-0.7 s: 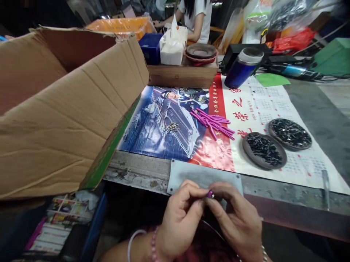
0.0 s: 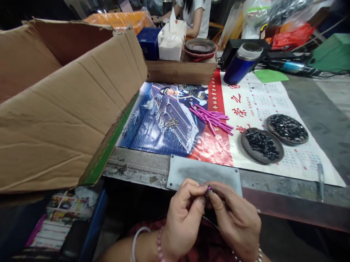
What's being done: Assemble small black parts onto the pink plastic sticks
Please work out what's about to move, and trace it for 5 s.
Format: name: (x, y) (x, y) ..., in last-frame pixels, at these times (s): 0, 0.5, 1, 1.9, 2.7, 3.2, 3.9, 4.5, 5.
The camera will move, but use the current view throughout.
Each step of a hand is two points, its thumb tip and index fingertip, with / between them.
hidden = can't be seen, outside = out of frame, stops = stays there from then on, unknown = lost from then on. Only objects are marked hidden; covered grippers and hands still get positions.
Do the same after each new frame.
pink plastic stick: (209, 189) (207, 192) (205, 189) (202, 191) (202, 195) (172, 182) (189, 185) (206, 188) (210, 197)
left hand: (203, 197)/(211, 197) (200, 199)/(209, 198) (198, 196)/(206, 191) (197, 198)/(203, 198) (198, 201)/(205, 199) (163, 183)/(176, 181) (195, 179)/(203, 181) (208, 193)/(203, 187) (208, 203)/(213, 202)
right hand: (210, 193)/(203, 190) (209, 193)/(201, 195) (206, 194)/(204, 187) (205, 188)/(201, 194) (209, 190)/(208, 210) (247, 183)/(243, 193) (226, 202)/(227, 211) (210, 191)/(206, 195) (213, 194)/(210, 208)

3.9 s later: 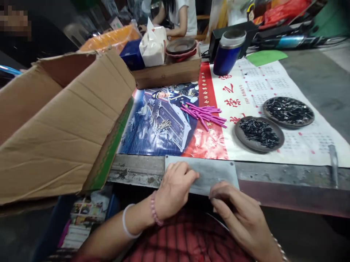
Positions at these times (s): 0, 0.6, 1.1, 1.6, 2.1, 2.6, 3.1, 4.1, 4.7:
pink plastic stick: (178, 183) (193, 184) (197, 193) (195, 192) (191, 189) (200, 186) (198, 185) stops
metal tweezers: (334, 165) (334, 165) (334, 165) (334, 165) (334, 165) (329, 161) (310, 176) (233, 200) (236, 206)
left hand: (187, 177)/(196, 178) (194, 189)/(193, 184) (194, 199)/(200, 197) (188, 199)/(194, 197) (189, 193)/(196, 183) (200, 190)/(206, 182) (199, 188)/(204, 180) (196, 188)/(203, 179) (196, 187)/(204, 180)
right hand: (213, 196)/(214, 205) (195, 187)/(193, 191) (198, 189)/(198, 203) (224, 184)/(206, 193) (220, 184)/(216, 189) (321, 162)/(330, 162) (277, 175)/(277, 179) (206, 185)/(204, 184) (206, 187)/(206, 187)

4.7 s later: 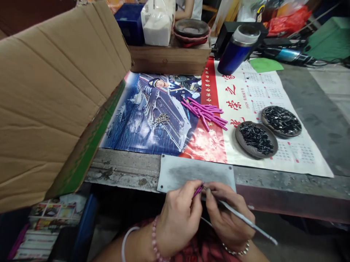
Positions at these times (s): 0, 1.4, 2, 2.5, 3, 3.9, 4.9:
metal tweezers: (242, 216) (229, 219) (230, 220) (234, 211) (234, 208) (229, 214) (274, 176)
left hand: (197, 193)/(206, 185) (195, 192)/(204, 183) (196, 191)/(204, 184) (196, 192)/(203, 185) (195, 192)/(204, 187) (196, 191)/(204, 186) (191, 192)/(197, 184)
right hand: (207, 192)/(209, 193) (203, 190)/(203, 191) (203, 188)/(204, 189) (207, 186)/(207, 190) (207, 185)/(207, 192) (203, 186)/(203, 188) (266, 180)/(265, 179)

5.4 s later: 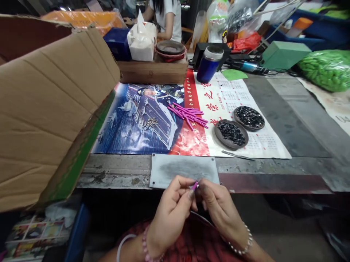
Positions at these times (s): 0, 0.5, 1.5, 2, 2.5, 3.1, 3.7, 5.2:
pink plastic stick: (194, 186) (195, 193) (186, 184) (188, 183) (189, 183) (189, 183) stops
metal tweezers: (238, 156) (238, 156) (245, 171) (215, 189) (217, 191) (219, 201) (214, 210) (213, 211)
left hand: (195, 188)/(196, 188) (197, 194)/(199, 196) (183, 190)/(189, 183) (183, 189)/(189, 185) (183, 189)/(189, 186) (184, 187)/(189, 184) (186, 186)/(190, 186) (183, 184)/(188, 185)
right hand: (203, 186)/(205, 206) (197, 189)/(199, 205) (239, 169)/(240, 171) (198, 185)/(201, 185) (196, 186)/(198, 185) (194, 186)/(195, 186) (190, 185)/(189, 192) (192, 185)/(190, 191)

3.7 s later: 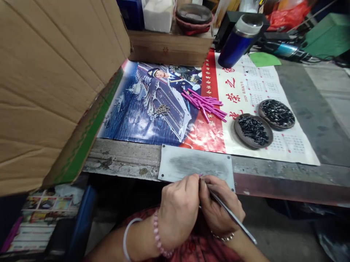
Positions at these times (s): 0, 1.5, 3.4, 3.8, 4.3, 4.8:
pink plastic stick: (200, 178) (199, 177) (197, 186) (199, 186) (199, 188) (194, 188)
metal tweezers: (231, 213) (228, 213) (292, 155) stops
left hand: (198, 183)/(201, 183) (195, 181)/(200, 181) (190, 192)/(198, 189) (194, 192)/(201, 189) (194, 193)/(202, 191) (199, 191)/(200, 187)
right hand: (201, 181)/(200, 189) (203, 182)/(200, 187) (214, 179)/(207, 174) (205, 179)/(205, 191) (205, 178)/(205, 191) (200, 178)/(201, 199)

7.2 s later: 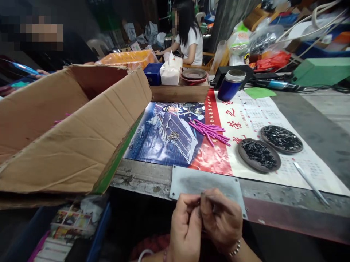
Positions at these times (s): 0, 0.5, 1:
left hand: (197, 205)/(204, 202) (195, 208)/(202, 206) (196, 213)/(203, 205)
right hand: (202, 195)/(202, 201) (204, 198)/(206, 199) (217, 185)/(204, 190)

